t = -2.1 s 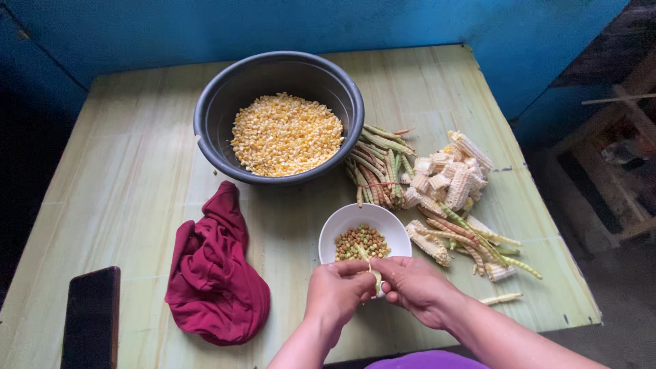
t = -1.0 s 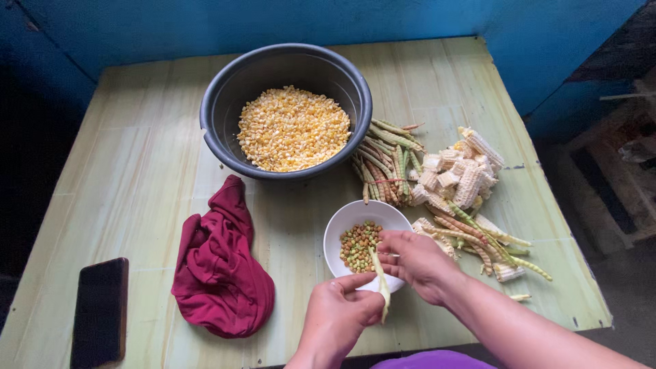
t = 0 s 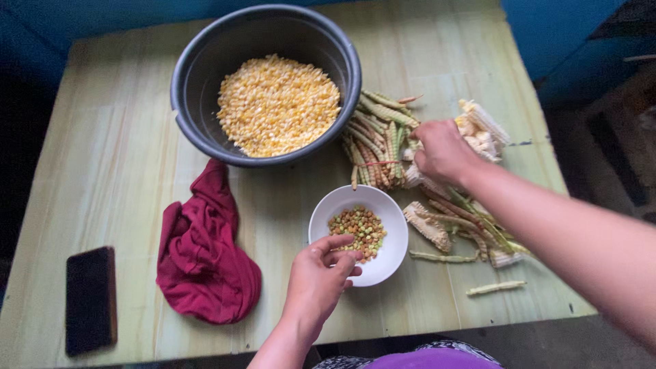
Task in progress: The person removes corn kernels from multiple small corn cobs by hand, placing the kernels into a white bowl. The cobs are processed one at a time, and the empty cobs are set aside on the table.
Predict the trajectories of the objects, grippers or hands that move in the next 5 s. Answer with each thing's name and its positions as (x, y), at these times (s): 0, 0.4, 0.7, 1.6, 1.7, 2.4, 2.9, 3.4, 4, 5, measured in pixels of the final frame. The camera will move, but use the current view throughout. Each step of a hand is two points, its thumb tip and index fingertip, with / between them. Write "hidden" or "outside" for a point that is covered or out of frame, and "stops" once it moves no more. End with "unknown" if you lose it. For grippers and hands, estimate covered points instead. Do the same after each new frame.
tan speckled bean pod: hidden (406, 148) (407, 148) (414, 198) (423, 197) (424, 208) (419, 213) (429, 220) (414, 255) (409, 255)
left hand: (353, 256)/(353, 239) (358, 246)/(357, 231) (363, 240)/(361, 228) (421, 193)/(423, 175) (424, 211)/(430, 191) (414, 218)/(414, 205) (410, 213)/(425, 217) (414, 223)/(429, 232) (425, 250)/(424, 223) (415, 257)/(415, 240)
right hand: (418, 154)/(414, 139) (413, 155)/(409, 142) (421, 137)/(417, 132) (477, 195)/(449, 188) (485, 172)/(458, 169) (462, 200)/(442, 200) (444, 217)/(427, 207) (454, 216)/(438, 212) (466, 215)/(447, 212) (441, 233)/(438, 223)

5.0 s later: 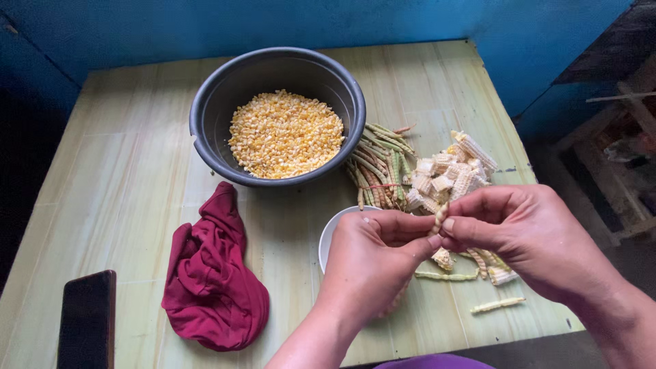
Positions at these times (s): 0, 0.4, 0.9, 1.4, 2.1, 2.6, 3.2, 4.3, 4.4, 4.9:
tan speckled bean pod: (427, 244) (412, 251) (422, 256) (421, 257) (405, 264) (396, 267) (389, 273) (384, 277) (381, 279) (389, 268)
left hand: (437, 240)/(434, 227) (426, 222)/(417, 221) (432, 211)/(424, 217) (425, 225)/(418, 217) (415, 209)/(406, 210) (386, 233)/(380, 231) (376, 236)/(375, 238) (367, 238)/(366, 248) (368, 238)/(369, 253) (379, 238)/(376, 248)
right hand: (454, 224)/(448, 216) (447, 225)/(438, 220) (449, 228)/(438, 212) (435, 224)/(426, 214) (419, 196)/(410, 196) (399, 222)/(398, 233) (389, 242)/(385, 244) (371, 244)/(377, 259) (371, 245)/(375, 257) (378, 235)/(379, 238)

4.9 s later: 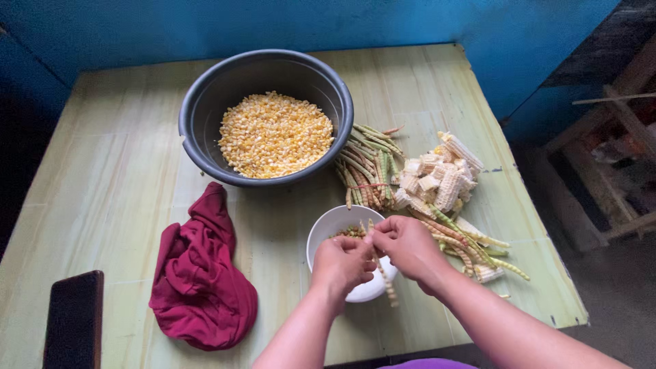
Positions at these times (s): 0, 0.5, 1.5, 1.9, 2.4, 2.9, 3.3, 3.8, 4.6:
tan speckled bean pod: (380, 266) (373, 254) (376, 258) (370, 259) (377, 262) (377, 261) (368, 261) (367, 265) (365, 266)
left hand: (371, 237)/(368, 248) (365, 241)/(365, 241) (361, 237)/(366, 245) (363, 240)/(361, 247) (365, 244)/(368, 245) (363, 245)/(364, 243) (360, 248)/(356, 245) (358, 248)/(354, 249) (361, 253)/(359, 257)
right hand: (369, 234)/(371, 237) (371, 234)/(368, 234) (370, 244)/(365, 241) (368, 240)/(363, 242) (372, 241)/(370, 239) (370, 236)/(368, 238) (367, 248)/(364, 252) (366, 248)/(367, 254) (366, 258)/(365, 256)

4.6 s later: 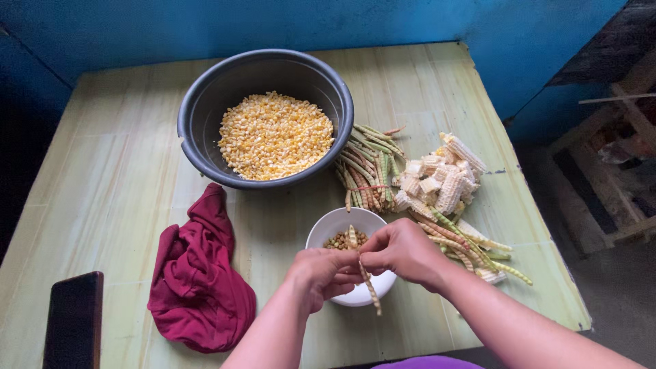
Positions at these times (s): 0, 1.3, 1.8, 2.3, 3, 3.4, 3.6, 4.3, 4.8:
tan speckled bean pod: (363, 270) (359, 259) (357, 260) (355, 245) (358, 249) stops

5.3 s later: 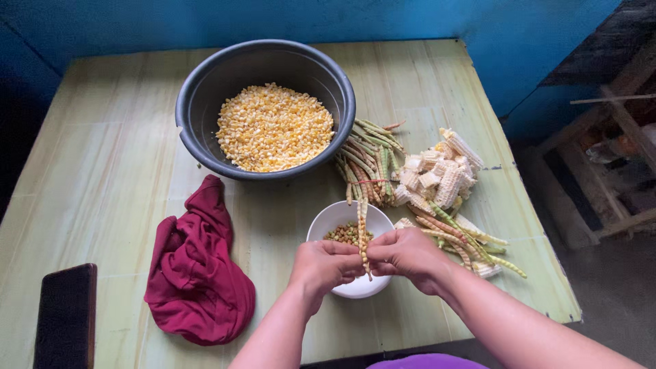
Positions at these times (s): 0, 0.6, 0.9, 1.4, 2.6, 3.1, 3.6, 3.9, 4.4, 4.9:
tan speckled bean pod: (363, 240) (354, 246) (354, 251) (354, 249) (358, 256) (355, 268) (360, 256) (372, 255) (442, 239) (436, 254)
left hand: (363, 259)/(358, 254) (353, 265)/(349, 262) (349, 263)/(350, 261) (360, 261)/(360, 264) (356, 258)/(361, 251) (341, 237)/(350, 243) (330, 223)/(344, 224) (348, 220)/(328, 212) (347, 238)/(329, 224) (351, 250)/(343, 239)
right hand: (368, 255)/(367, 255) (366, 266)/(364, 269) (368, 263)/(366, 266) (366, 260)/(365, 266) (368, 266)/(365, 272) (365, 276)/(367, 284) (383, 266)/(378, 272) (399, 264)/(392, 269) (465, 254)/(461, 248) (364, 177)/(375, 168)

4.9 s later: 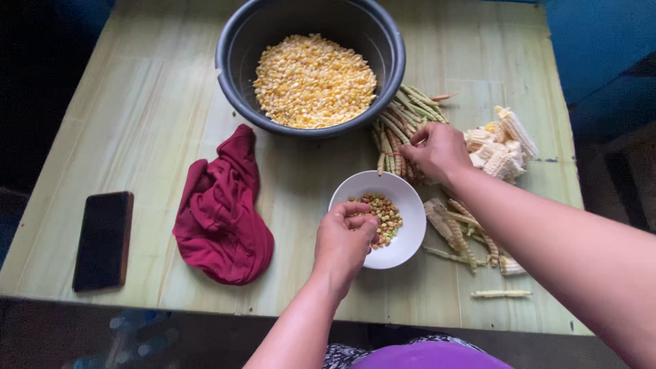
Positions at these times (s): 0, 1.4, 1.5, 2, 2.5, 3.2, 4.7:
cream bean pod: (404, 154) (495, 155) (501, 165) (484, 188) (479, 181) (485, 178) (485, 175)
left hand: (375, 224)/(368, 211) (502, 175)/(496, 152) (512, 184)/(503, 160) (488, 204)/(488, 186) (480, 188)/(483, 170) (491, 185)/(496, 167) (471, 202)/(493, 181)
right hand: (403, 150)/(416, 142) (546, 169)/(521, 157) (566, 154)/(536, 144) (546, 154)/(535, 162) (528, 166)/(497, 166) (523, 169)/(498, 166) (498, 168)/(477, 170)

